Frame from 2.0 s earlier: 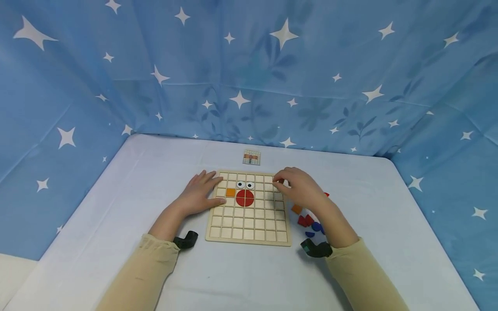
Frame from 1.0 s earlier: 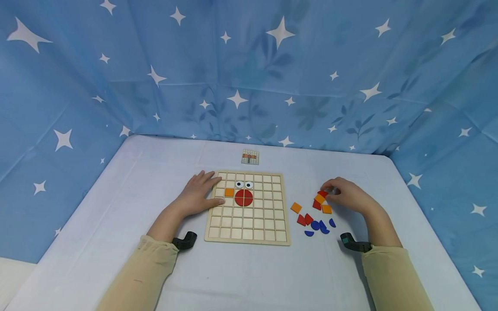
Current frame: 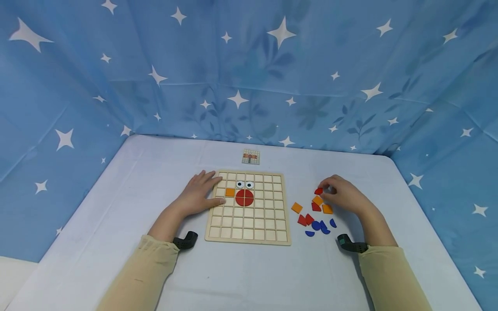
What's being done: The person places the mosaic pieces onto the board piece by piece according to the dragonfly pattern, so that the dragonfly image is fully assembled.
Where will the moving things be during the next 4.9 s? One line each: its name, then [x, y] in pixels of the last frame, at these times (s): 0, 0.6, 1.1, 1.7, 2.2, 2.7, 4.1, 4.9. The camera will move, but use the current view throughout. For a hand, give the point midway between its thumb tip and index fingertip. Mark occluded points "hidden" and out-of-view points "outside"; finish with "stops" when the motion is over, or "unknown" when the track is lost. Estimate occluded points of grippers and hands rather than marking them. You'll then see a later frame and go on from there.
red quarter-circle tile: [318, 191] [285, 185] [244, 187] [222, 191] stops
right hand: [324, 193] [291, 187] [250, 188] [226, 192] [224, 192] [229, 191] [320, 200] [320, 197]

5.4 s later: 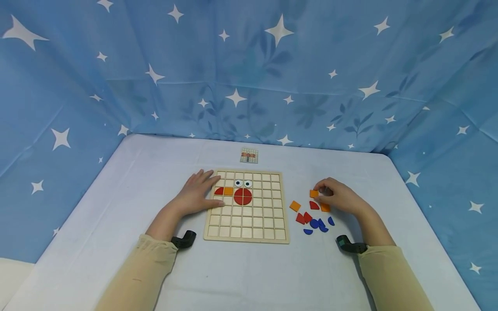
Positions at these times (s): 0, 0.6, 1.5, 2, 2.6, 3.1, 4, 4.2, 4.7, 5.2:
orange square tile: [314, 194] [300, 188] [236, 191] [228, 197] stops
right hand: [320, 195] [305, 190] [240, 193] [232, 199] [231, 201] [231, 201] [297, 191] [316, 198] stops

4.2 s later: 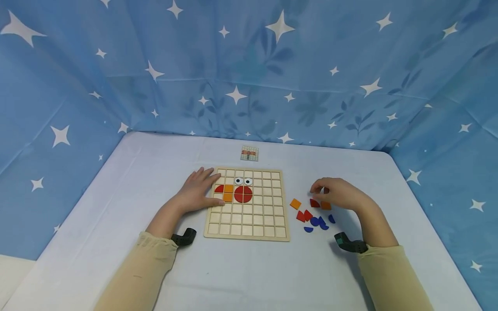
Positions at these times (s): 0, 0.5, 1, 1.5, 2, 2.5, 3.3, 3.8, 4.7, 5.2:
red quarter-circle tile: [314, 203] [309, 198] [307, 198] [305, 197] [302, 193] [288, 186] [242, 190] [221, 195] stops
right hand: [316, 196] [314, 199] [314, 199] [313, 198] [311, 195] [296, 188] [250, 190] [229, 196] [221, 198] [239, 188]

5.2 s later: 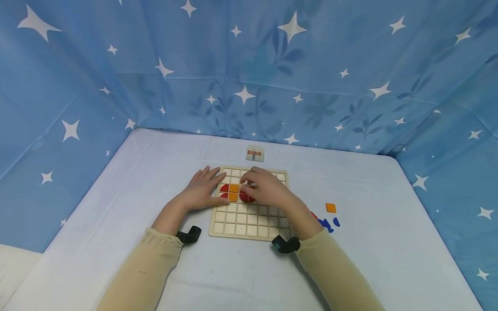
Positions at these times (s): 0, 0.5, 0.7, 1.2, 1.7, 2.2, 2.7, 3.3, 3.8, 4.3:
orange square tile: [301, 205] [301, 205] [301, 205] [301, 205] [301, 204] [300, 199] [284, 191] [264, 191] stops
right hand: [245, 187] [295, 188] [306, 195] [305, 207] [306, 207] [305, 201] [288, 193] [268, 192] stops

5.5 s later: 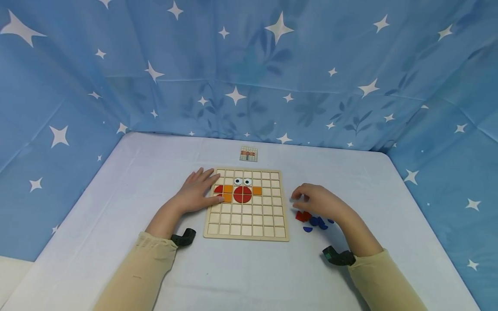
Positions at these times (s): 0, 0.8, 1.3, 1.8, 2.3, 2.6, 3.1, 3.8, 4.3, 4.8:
red quarter-circle tile: [300, 216] [297, 208] [296, 205] [287, 196] [270, 189] stops
right hand: [297, 204] [301, 210] [300, 207] [290, 198] [272, 192] [269, 192] [268, 191] [291, 194] [325, 204] [327, 204]

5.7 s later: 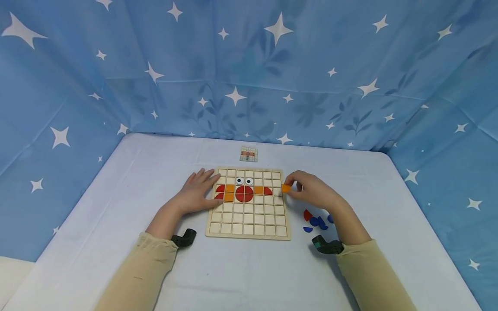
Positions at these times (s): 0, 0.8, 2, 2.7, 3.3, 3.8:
orange square tile: [286, 188] [260, 198] stops
right hand: [291, 191] [263, 200] [262, 200] [304, 202] [311, 217] [314, 206]

